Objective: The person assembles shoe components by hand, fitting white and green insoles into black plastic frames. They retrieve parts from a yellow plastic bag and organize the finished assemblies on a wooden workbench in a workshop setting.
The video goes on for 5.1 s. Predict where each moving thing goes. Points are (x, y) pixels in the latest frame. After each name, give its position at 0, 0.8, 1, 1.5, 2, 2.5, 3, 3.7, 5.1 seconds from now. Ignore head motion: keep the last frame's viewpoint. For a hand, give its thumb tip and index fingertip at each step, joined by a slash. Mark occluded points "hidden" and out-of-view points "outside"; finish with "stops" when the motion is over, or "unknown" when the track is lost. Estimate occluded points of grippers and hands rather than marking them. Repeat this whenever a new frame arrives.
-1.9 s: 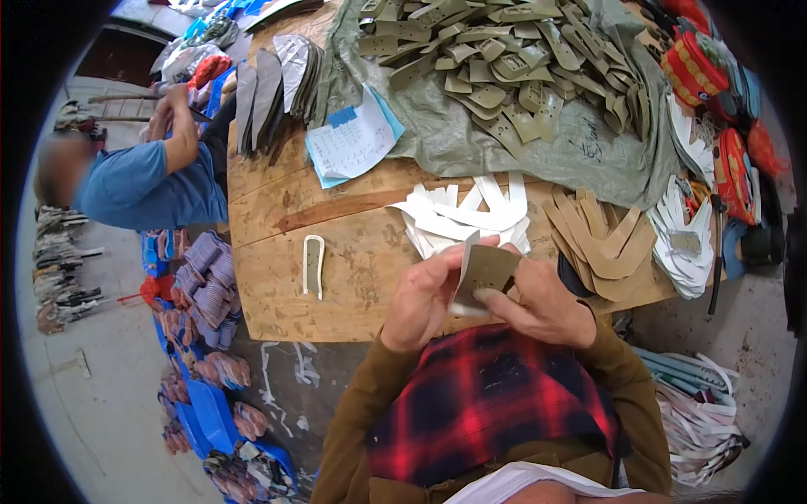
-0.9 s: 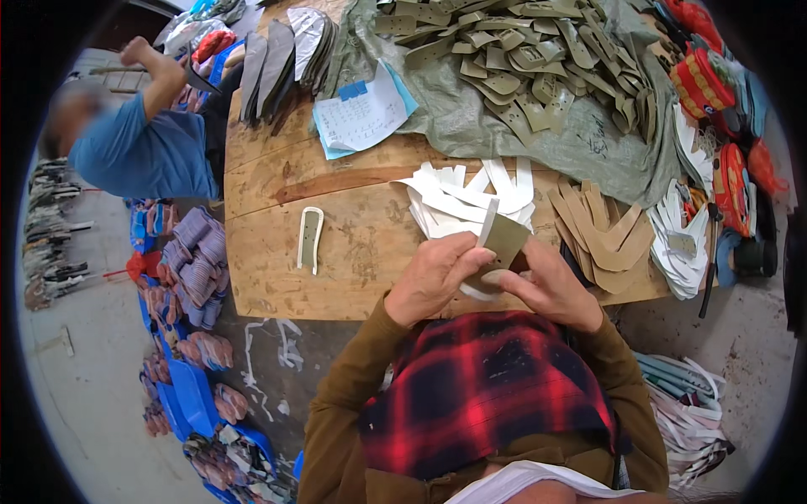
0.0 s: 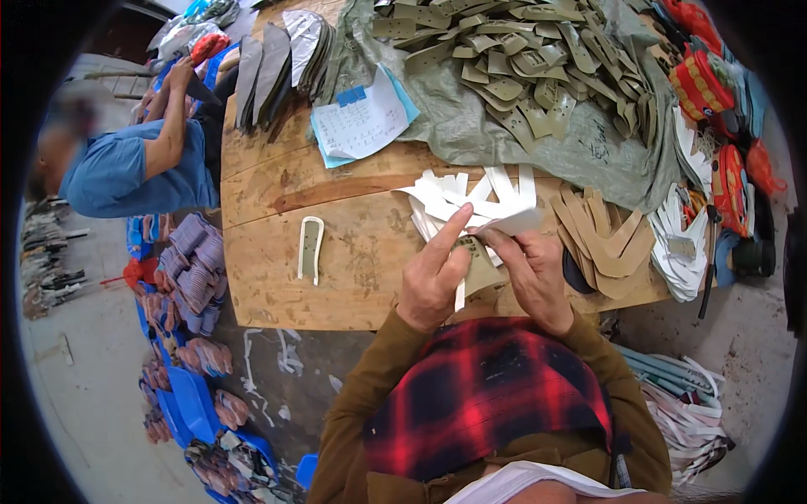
olive shoe piece with white trim: (480, 265) (482, 252) (479, 236) (504, 242) (493, 249) (505, 267) (493, 241) (522, 308) (501, 249)
left hand: (467, 253)/(461, 254) (473, 252)/(470, 242) (483, 250)/(470, 239) (489, 256)/(481, 248) (496, 243)/(500, 232) (501, 249)/(498, 244) (451, 195)/(471, 196) (500, 305)/(490, 304) (466, 229)/(502, 266)
right hand: (494, 236)/(481, 227) (551, 226)/(519, 227) (565, 200)/(531, 201) (531, 215)/(509, 226) (523, 232)/(503, 229) (517, 212)/(513, 229) (485, 241)/(496, 248) (519, 289)/(518, 282) (537, 211)/(504, 190)

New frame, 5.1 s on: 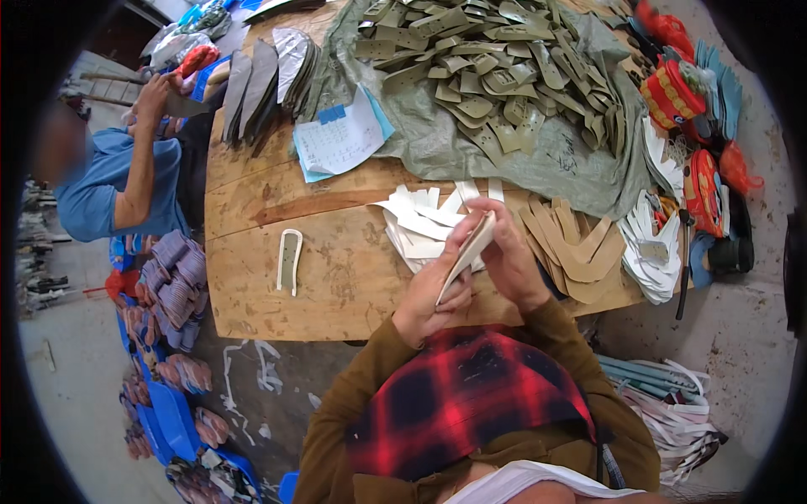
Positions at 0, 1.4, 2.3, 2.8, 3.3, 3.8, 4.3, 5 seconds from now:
olive shoe piece with white trim: (467, 255) (281, 256) stops
white V-shaped strip: hidden (445, 233) (446, 245) (442, 229) (433, 221) (444, 237) (451, 249) (455, 254)
olive perforated shoe piece: hidden hidden hidden hidden hidden (554, 136) (556, 136) (493, 236)
left hand: (435, 239)/(471, 274) (289, 264)/(266, 251) (457, 274)/(446, 247) (459, 259)/(463, 228) (424, 218)/(448, 206) (415, 228)/(442, 216) (427, 236)/(454, 225) (441, 239)/(471, 228)
right hand: (501, 218)/(471, 201) (481, 234)/(472, 216) (466, 254)/(457, 237) (462, 241)/(442, 206) (496, 53)/(487, 33) (572, 135)/(573, 129) (545, 150)/(546, 137) (487, 253)/(478, 225)

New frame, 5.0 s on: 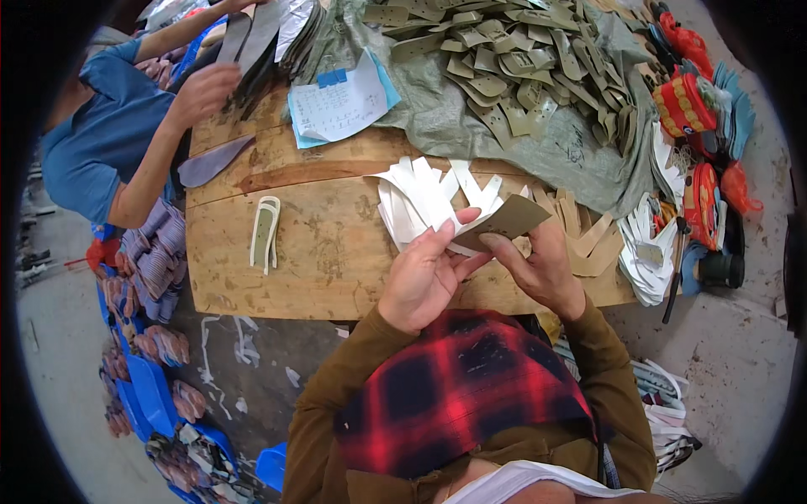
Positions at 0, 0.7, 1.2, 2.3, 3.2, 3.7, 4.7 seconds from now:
white V-shaped strip: (456, 237) (457, 238) (444, 222) (457, 231) (459, 270) (456, 274) (474, 227)
olive perforated shoe piece: (502, 223) (499, 222) (487, 264) (466, 251) (488, 238) (485, 246) (494, 236)
left hand: (444, 220)/(477, 211) (444, 219)/(478, 211) (444, 215)/(451, 215) (434, 241)/(461, 222) (480, 200)/(503, 199) (490, 160)/(506, 186) (483, 249)/(483, 237)
right hand: (494, 240)/(488, 209) (488, 237)/(488, 211) (489, 271)/(491, 246) (473, 267)/(478, 256) (484, 258)/(481, 231) (480, 267)/(477, 240) (488, 258)/(490, 233)

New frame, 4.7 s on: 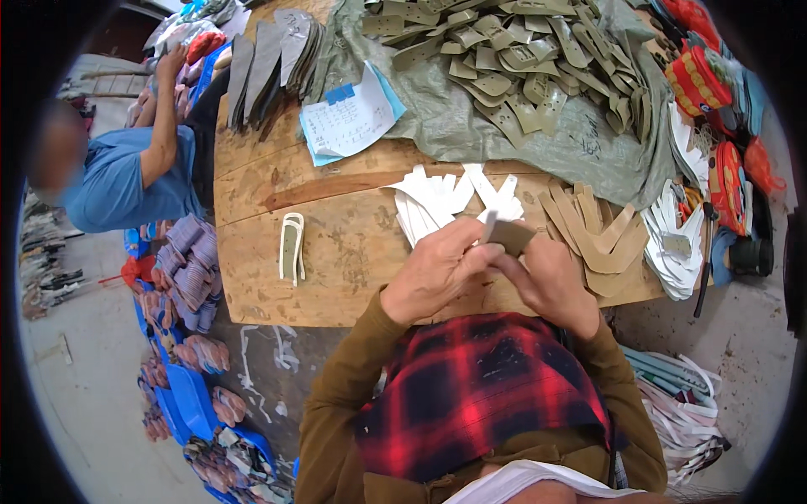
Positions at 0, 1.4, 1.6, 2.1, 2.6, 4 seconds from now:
white V-shaped strip: (487, 232) (496, 222) (503, 225) (484, 292) (474, 303) (539, 274)
olive perforated shoe piece: (506, 239) (490, 241) (495, 241) (484, 250) (482, 261) (503, 271)
left hand: (494, 254)/(495, 241) (473, 245)/(472, 234) (474, 243)/(476, 233) (488, 255)/(493, 238) (479, 245)/(478, 248) (475, 264)/(475, 271)
right hand: (501, 262)/(502, 236) (511, 217)/(490, 213) (524, 218)/(496, 220) (504, 223)/(496, 240) (499, 211)/(500, 235) (505, 237)/(510, 239)

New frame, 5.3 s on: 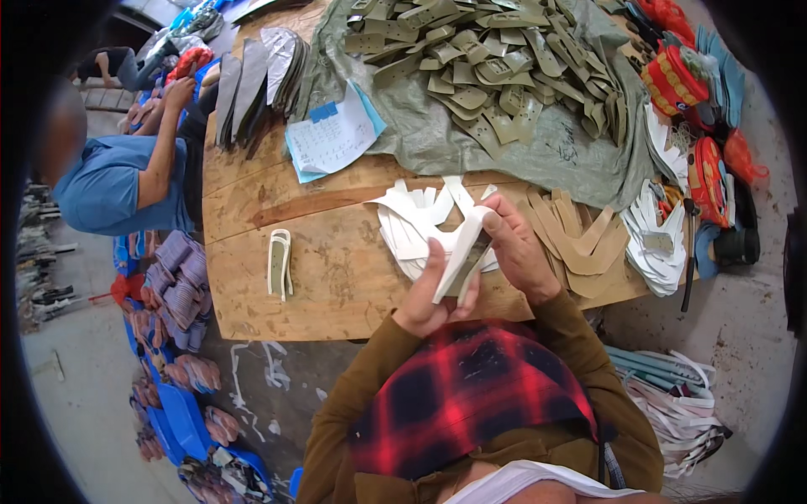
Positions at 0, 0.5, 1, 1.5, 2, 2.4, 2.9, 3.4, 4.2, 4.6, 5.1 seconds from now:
white V-shaped strip: (475, 220) (463, 230) (298, 227) (293, 217) stops
olive perforated shoe piece: (467, 261) (462, 261) (296, 251) stops
white V-shaped strip: hidden hidden (438, 239) (444, 246) (448, 223) (433, 219) (426, 232) (448, 240) (451, 234) (449, 242) (450, 249)
olive perforated shoe piece: hidden hidden hidden hidden hidden hidden hidden (512, 76) (593, 159) (502, 214) (486, 234)
left hand: (428, 238)/(479, 276) (461, 265)/(479, 280) (313, 254)/(286, 236) (442, 277)/(436, 258) (450, 278)/(433, 255) (433, 239)/(448, 232) (405, 232)/(424, 214) (416, 223)/(447, 214) (420, 217)/(451, 205) (422, 223)/(453, 207) (431, 231)/(463, 215)
right hand: (489, 214)/(472, 210) (477, 229)/(465, 224) (472, 237)/(467, 216) (460, 250)/(464, 238) (471, 239)/(478, 227) (461, 238)/(460, 231) (480, 67)/(482, 48) (529, 92)/(528, 82) (592, 170)/(586, 153) (490, 237)/(489, 212) (483, 254)/(477, 221)

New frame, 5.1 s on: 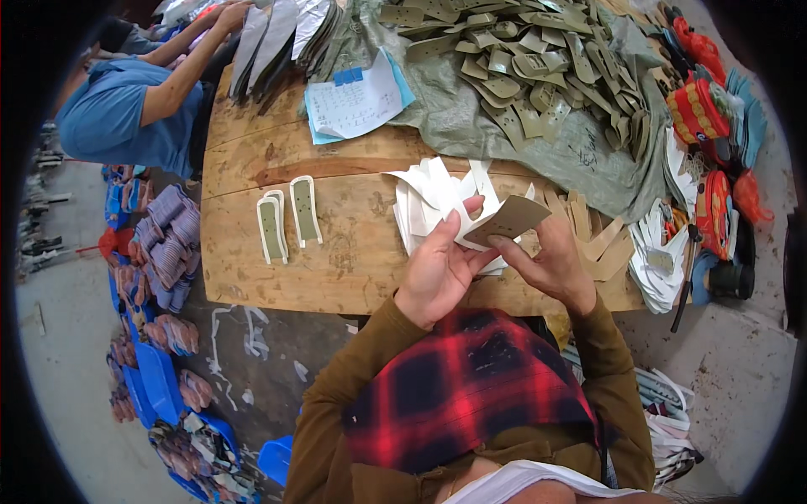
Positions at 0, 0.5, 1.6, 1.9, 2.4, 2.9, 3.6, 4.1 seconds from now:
white V-shaped strip: (467, 232) (471, 219) (502, 213) (494, 213) (461, 293) (456, 287) (471, 283) (485, 229)
olive perforated shoe piece: (507, 222) (514, 236) (482, 237) (480, 228) (491, 248) (479, 250) (493, 241) (503, 234)
left hand: (450, 211)/(483, 200) (457, 208)/(485, 200) (465, 250)/(480, 221) (473, 240)/(477, 213) (473, 236)/(482, 231) (478, 207)/(465, 232) (482, 249)/(482, 250) (483, 244)/(488, 214)
right hand: (500, 242)/(500, 208) (499, 247)/(506, 222) (498, 254)/(502, 239) (498, 247)/(501, 232) (487, 277)/(473, 240) (479, 276)/(475, 245) (493, 268)/(488, 236) (498, 252)/(494, 205)

